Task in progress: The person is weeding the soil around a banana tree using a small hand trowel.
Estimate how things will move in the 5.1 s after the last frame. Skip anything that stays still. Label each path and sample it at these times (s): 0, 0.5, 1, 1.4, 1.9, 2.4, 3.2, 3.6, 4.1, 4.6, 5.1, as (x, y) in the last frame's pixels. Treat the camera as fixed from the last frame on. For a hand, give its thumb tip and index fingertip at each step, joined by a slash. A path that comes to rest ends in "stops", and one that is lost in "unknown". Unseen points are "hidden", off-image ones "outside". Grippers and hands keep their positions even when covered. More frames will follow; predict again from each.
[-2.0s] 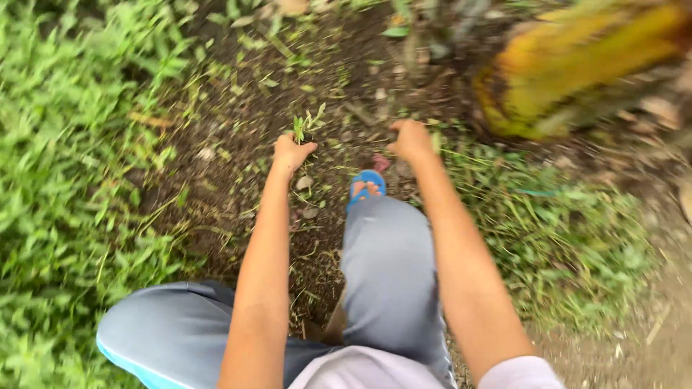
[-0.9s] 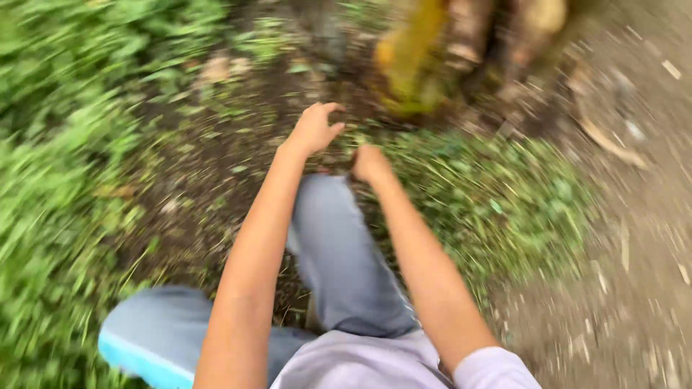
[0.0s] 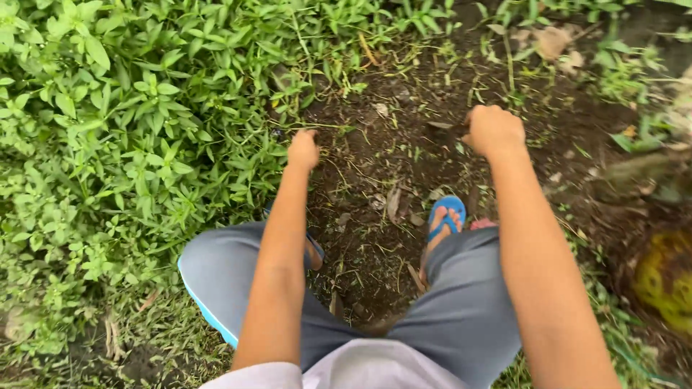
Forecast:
small metal hand trowel: (446, 126) (428, 118) (427, 122) (432, 118) (442, 120) (439, 118) (438, 119) (439, 117) (444, 115) (438, 115) (435, 113)
bunch of long leafy weeds with roots: hidden (334, 135) (285, 151) (306, 160) (300, 156) (297, 165) (400, 163) (290, 145) (288, 164) stops
left hand: (318, 147)/(316, 132) (316, 142)/(320, 146) (293, 161)/(301, 164) (321, 170)/(319, 173) (301, 153)/(310, 158) (282, 162)/(288, 162) (396, 175)/(399, 170) (299, 155)/(294, 141) (293, 168)/(289, 170) (292, 162)/(290, 170) (303, 178)/(304, 182)
right hand: (465, 142)/(471, 126) (448, 120)/(448, 117) (444, 130)/(453, 120) (445, 131)/(448, 118) (454, 133)/(458, 119) (452, 132)/(456, 114) (450, 133)/(456, 116) (452, 133)/(458, 114) (458, 131)/(467, 114) (447, 127)/(459, 112) (445, 127)/(454, 109)

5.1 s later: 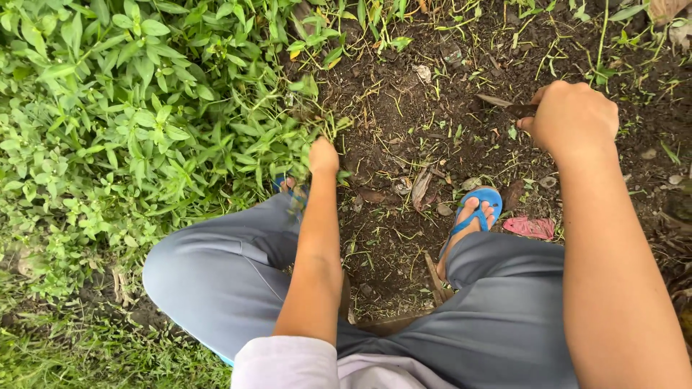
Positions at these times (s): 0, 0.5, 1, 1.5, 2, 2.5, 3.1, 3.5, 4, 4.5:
small metal hand trowel: (508, 105) (496, 110) (499, 106) (529, 115) (536, 133) (539, 130) (541, 125) (540, 120) (526, 83) (511, 77)
bunch of long leafy weeds with roots: (314, 126) (326, 151) (339, 156) (391, 136) (394, 126) (421, 157) (401, 165) (391, 111) outside outside
left hand: (324, 143)/(324, 146) (344, 161)/(342, 168) (362, 168)/(367, 179) (404, 162)/(390, 160) (409, 160)/(422, 139) (425, 185)/(434, 170) (411, 203)/(425, 196) (400, 144)/(399, 120) outside (374, 21)/(371, 11)
right hand: (519, 128)/(537, 102) (509, 128)/(536, 111) (511, 126)/(538, 108) (550, 139)/(556, 112) (555, 168)/(559, 137) (557, 161)/(559, 134) (559, 158)/(562, 128) (557, 152)/(567, 126) (542, 121)/(548, 97) (536, 104)/(542, 86)

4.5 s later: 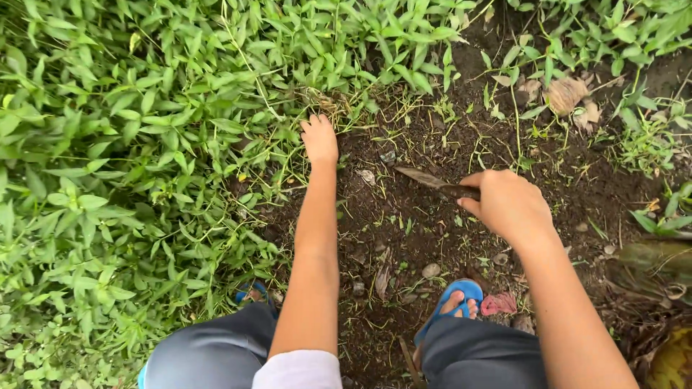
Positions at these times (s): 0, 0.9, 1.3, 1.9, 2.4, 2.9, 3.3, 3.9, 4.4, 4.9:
bunch of long leafy weeds with roots: (323, 107) (302, 130) (264, 192) (301, 246) (378, 237) (326, 108) (330, 106) (323, 126) (274, 200) (283, 242)
left hand: (322, 130)/(317, 122) (319, 152)/(316, 154) (294, 212)/(288, 202) (334, 260)/(334, 262) (397, 264)/(385, 254) (338, 136)/(325, 126) (338, 137)/(321, 127) (338, 152)/(329, 153) (293, 217)/(292, 207) (305, 257)/(302, 255)
right hand: (462, 205)/(464, 187) (463, 207)/(464, 188) (459, 204)/(463, 186) (459, 204)/(465, 184) (458, 211)/(461, 191) (461, 218)/(461, 196) (461, 215)/(465, 194) (460, 212)/(466, 192) (458, 215)/(468, 200) (466, 209)/(468, 191)

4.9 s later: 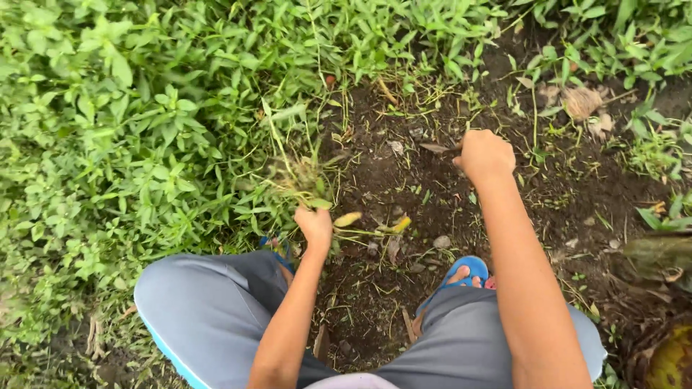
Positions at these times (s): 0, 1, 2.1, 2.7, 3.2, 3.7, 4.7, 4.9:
small metal hand trowel: (440, 149) (441, 154) (277, 100) (302, 104) (341, 175) (459, 140) (472, 161) (470, 161)
bunch of long leafy weeds with roots: (304, 183) (306, 210) (305, 227) (318, 243) (383, 246) (374, 171) (335, 107) (327, 98)
left hand: (319, 199)/(317, 198) (326, 227)/(321, 237) (320, 229)/(325, 246) (328, 251)/(332, 266) (402, 281)/(404, 273) (392, 190)/(388, 200) (330, 126)/(326, 127) (334, 122)/(329, 125)
right hand: (457, 164)/(460, 152) (459, 171)/(465, 154) (304, 153)/(320, 165) (309, 143)/(318, 161) (372, 198)/(390, 221) (483, 171)/(510, 181) (503, 166)/(541, 174) (498, 167)/(539, 174)

